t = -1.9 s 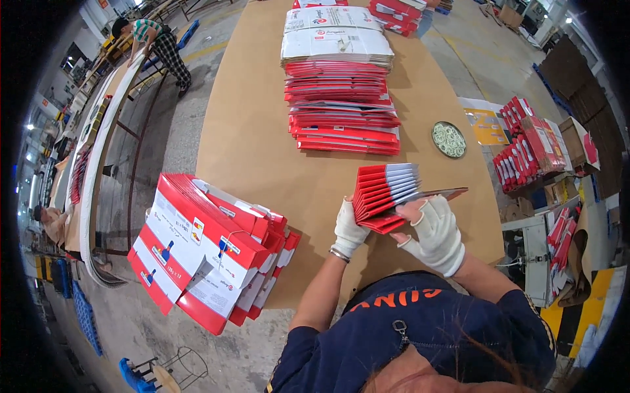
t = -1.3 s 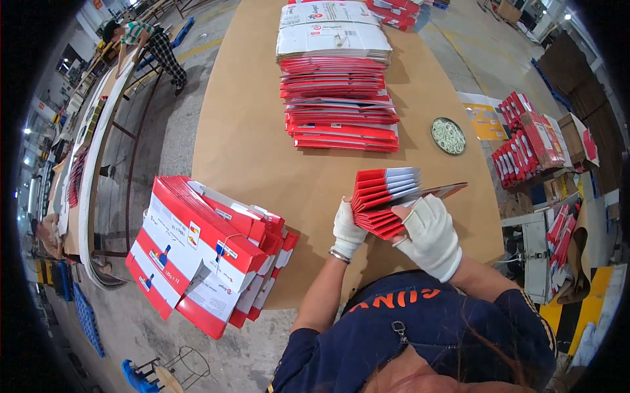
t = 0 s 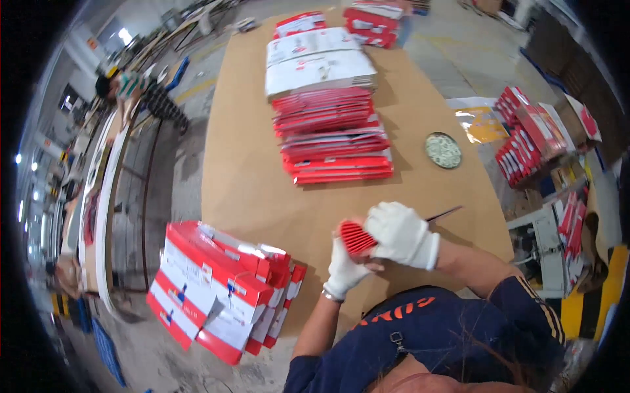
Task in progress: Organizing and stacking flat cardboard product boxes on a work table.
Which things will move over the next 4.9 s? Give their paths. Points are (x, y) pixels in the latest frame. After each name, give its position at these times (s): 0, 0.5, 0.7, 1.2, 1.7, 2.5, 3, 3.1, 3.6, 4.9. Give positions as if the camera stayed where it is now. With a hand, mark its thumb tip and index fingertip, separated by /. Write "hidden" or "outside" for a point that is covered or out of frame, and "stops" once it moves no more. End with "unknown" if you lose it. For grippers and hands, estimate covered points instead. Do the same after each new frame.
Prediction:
bundle of flat red and white boxes: (369, 236) (381, 239) (374, 239) (360, 249) (387, 225) (373, 242) (395, 263) (396, 259) (381, 258) (388, 233)
left hand: (362, 250)/(355, 226) (361, 261)/(345, 247) (359, 263)/(337, 249) (336, 260)/(321, 256) (372, 247)/(352, 225) (374, 243)/(354, 229) (387, 245)/(355, 209) (382, 245)/(353, 211) (347, 261)/(342, 232) (336, 253)/(336, 253)
right hand: (366, 253)/(363, 219) (439, 155)/(439, 153) (432, 162)/(430, 159) (436, 148)/(437, 148) (462, 128)/(456, 126) (372, 249)/(340, 210) (375, 236)/(351, 216) (373, 231)/(353, 213) (376, 241)/(368, 224) (384, 289)/(366, 261)

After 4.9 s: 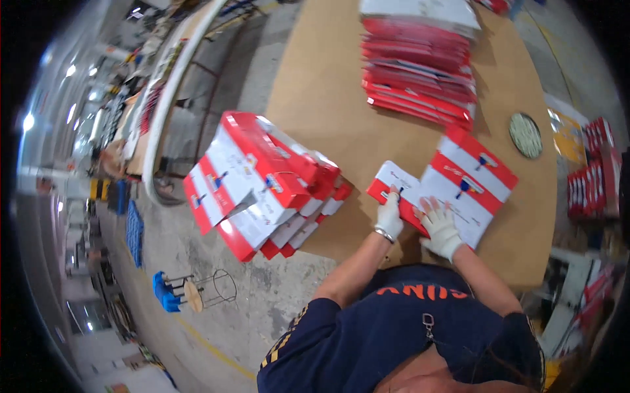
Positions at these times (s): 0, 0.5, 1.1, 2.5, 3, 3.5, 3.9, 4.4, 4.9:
bundle of flat red and white boxes: (451, 192) (453, 205) (456, 202) (472, 234) (294, 338) (201, 173) (238, 175) (248, 174) (250, 176)
left hand: (395, 187)/(394, 187) (423, 216)/(425, 192) (402, 197)/(396, 174) (410, 277)/(429, 243) (278, 321)/(206, 307) (175, 133)/(190, 139) (218, 133)/(227, 140) (221, 129)/(233, 145) (233, 126)/(243, 140)
right hand: (422, 244)/(419, 207) (420, 244)/(412, 229) (425, 254)/(421, 233) (480, 265)/(484, 251) unknown

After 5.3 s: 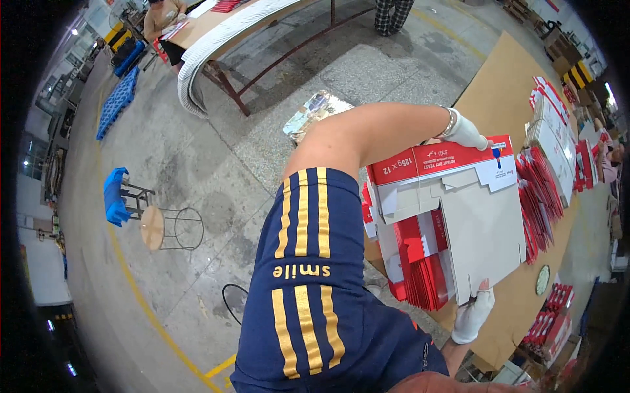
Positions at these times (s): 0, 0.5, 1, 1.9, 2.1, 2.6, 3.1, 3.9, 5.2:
bundle of flat red and white boxes: hidden hidden hidden hidden (517, 226) (515, 224) (518, 221) (519, 231) (521, 287)
left hand: (491, 151)/(471, 144) (473, 149)/(453, 156) (464, 145)/(445, 150) (496, 302)/(497, 292) (506, 251)/(502, 255) (521, 217)/(506, 216) (520, 220)/(515, 215) (513, 229)/(509, 223) (516, 261)/(517, 262)
right hand: (487, 281)/(480, 270) (466, 275)/(461, 271) (458, 270)/(454, 266) (522, 243)/(545, 232) (523, 231)/(544, 211) (530, 224)/(536, 205) (530, 216)/(537, 199) (535, 222)/(540, 201) (538, 281)/(524, 273)

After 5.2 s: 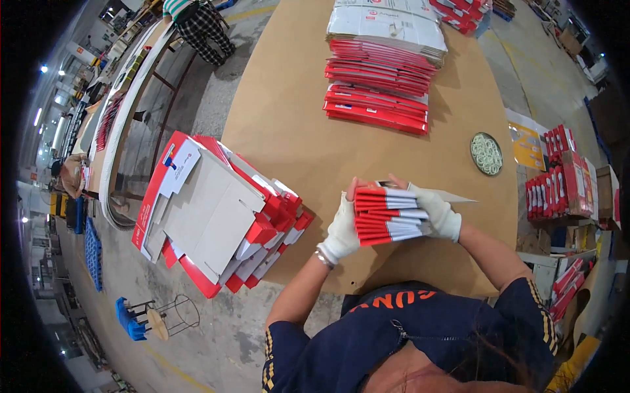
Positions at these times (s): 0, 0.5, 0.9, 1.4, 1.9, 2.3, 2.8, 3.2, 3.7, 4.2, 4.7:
bundle of flat red and white boxes: (392, 211) (402, 204) (398, 178) (400, 172) (400, 177) (402, 181) (399, 184) (390, 155) (397, 171) (392, 173) (398, 175)
left hand: (348, 188)/(369, 182) (382, 201)/(393, 177) (375, 176)/(379, 166) (389, 185)/(375, 168) (384, 181)/(373, 169) (385, 187)/(374, 172) (389, 189)/(376, 176) (389, 182)/(374, 158) (368, 160)/(350, 134) (359, 164)/(341, 136) (367, 163)/(354, 140)
right hand: (405, 190)/(389, 189) (412, 198)/(407, 157) (411, 189)/(415, 145) (411, 210)/(410, 191) (412, 213)/(412, 193) (404, 215)/(408, 163) (409, 200)/(409, 174) (389, 167)/(391, 135) (463, 127)/(463, 119) (473, 165)/(474, 162) (488, 156)/(486, 156)

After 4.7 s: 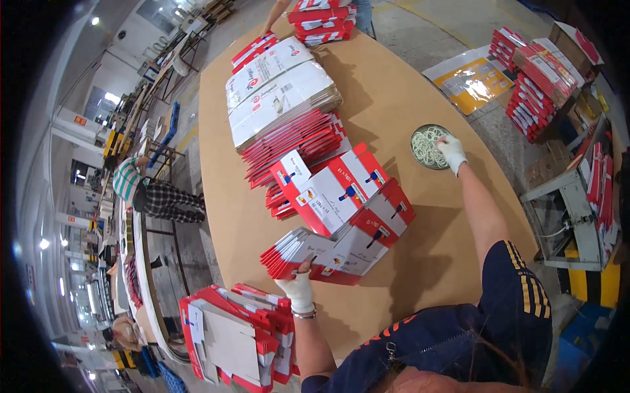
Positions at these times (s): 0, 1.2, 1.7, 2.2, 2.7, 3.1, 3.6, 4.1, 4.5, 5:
bundle of flat red and white boxes: (345, 248) (344, 298) (341, 300) (341, 292) (361, 274) (372, 263) (397, 260) (400, 261) (400, 259) (405, 259)
pale rubber band: hidden hidden (307, 299) (321, 295) hidden hidden hidden hidden hidden hidden
left hand: (308, 260)/(287, 251) (342, 301)/(289, 281) (297, 308)/(288, 295) (346, 299)/(324, 277) (349, 322)/(303, 281) (337, 283)/(333, 281) (370, 286)/(352, 274) (371, 288)/(360, 273) (386, 286)/(366, 270) (390, 270)/(367, 265)
right hand: (438, 143)/(436, 143) (336, 293)/(324, 280) (341, 296)/(319, 285) (340, 295)/(329, 279) (368, 293)/(354, 244) (377, 312)/(353, 273) (408, 305)/(388, 297) (411, 307)/(394, 303) (421, 305)/(406, 301) (439, 250)/(451, 233)

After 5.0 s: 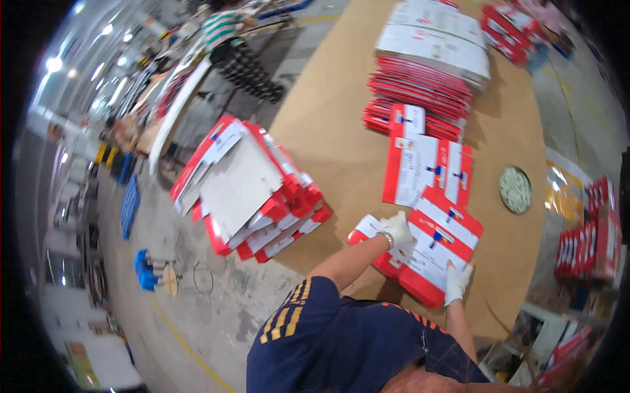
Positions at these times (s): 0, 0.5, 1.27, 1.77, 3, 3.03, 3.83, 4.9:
bundle of flat red and white boxes: (428, 244) (422, 256) (342, 151) (159, 137) (196, 193) (198, 193) (222, 192) (211, 194)
pale rubber band: hidden hidden hidden hidden (232, 172) (236, 174) (260, 181) hidden
left hand: (413, 240)/(399, 220) (393, 258)/(390, 245) (394, 261)/(334, 249) (180, 149)/(154, 144) (173, 257)/(187, 236) (176, 258)/(192, 237) (201, 243)/(203, 231) (172, 206)/(183, 196)
right hand: (454, 261)/(472, 258) (460, 271)/(461, 265) (393, 103)/(412, 111) unknown

